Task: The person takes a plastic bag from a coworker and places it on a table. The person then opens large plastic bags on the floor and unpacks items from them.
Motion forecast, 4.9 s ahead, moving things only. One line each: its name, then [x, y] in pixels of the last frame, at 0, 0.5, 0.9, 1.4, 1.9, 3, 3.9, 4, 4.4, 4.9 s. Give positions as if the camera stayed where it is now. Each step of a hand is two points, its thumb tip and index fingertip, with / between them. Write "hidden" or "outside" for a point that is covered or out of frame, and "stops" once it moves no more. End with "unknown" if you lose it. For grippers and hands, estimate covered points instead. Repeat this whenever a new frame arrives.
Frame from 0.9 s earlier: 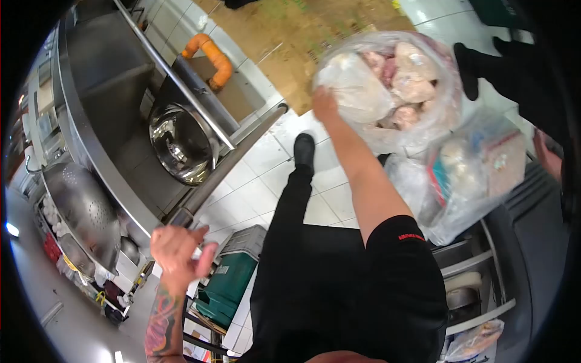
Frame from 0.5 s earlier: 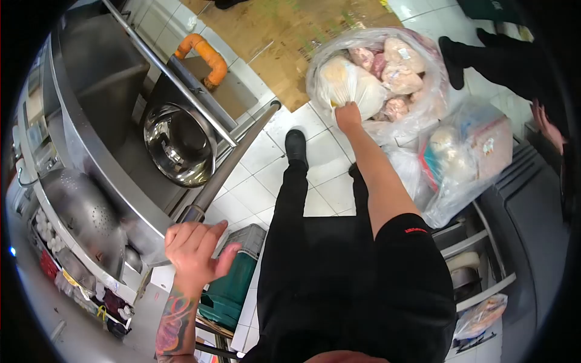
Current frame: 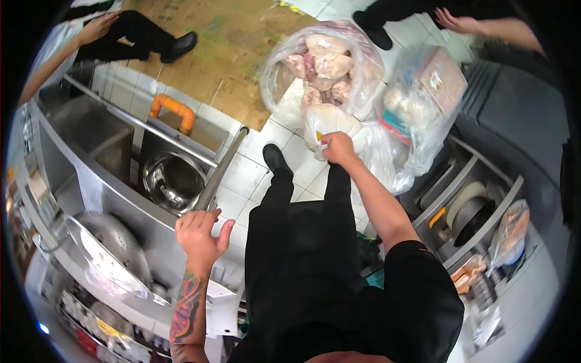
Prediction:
small white plastic bag with yellow tape: [329, 127] [317, 144] [317, 150] [336, 147] stops
left hand: [231, 219]/[220, 213] [232, 214]/[224, 213] [233, 212]/[227, 213] [232, 219]/[221, 223] [229, 230]/[213, 227] [239, 297]/[230, 293] [253, 297]/[244, 284] [259, 302]/[251, 289] [237, 286]/[232, 278] [239, 304]/[238, 296]
right hand: [326, 147]/[323, 143] [317, 167]/[316, 162] [337, 162]/[339, 154] [337, 187]/[343, 187] [373, 188]/[376, 188] [355, 279]/[359, 268] [346, 293]/[355, 281] [349, 290]/[358, 279] [352, 284]/[359, 274] [347, 283]/[356, 272]

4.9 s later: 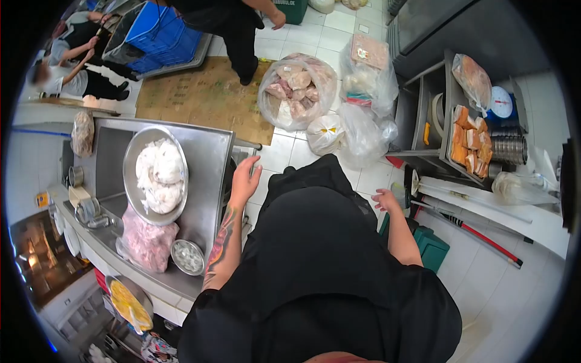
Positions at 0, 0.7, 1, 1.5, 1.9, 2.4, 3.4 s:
left hand: [260, 165]/[258, 156] [239, 118]/[231, 124] [232, 113]/[227, 121] [213, 43]/[211, 48] [220, 17]/[220, 20] [209, 26]/[210, 29] [221, 30]/[222, 31]
right hand: [372, 196]/[377, 189] [367, 147]/[370, 146] [353, 100]/[356, 102] [318, 107]/[317, 113] [280, 86]/[285, 93] [252, 88]/[256, 96] [143, 134]/[143, 137]

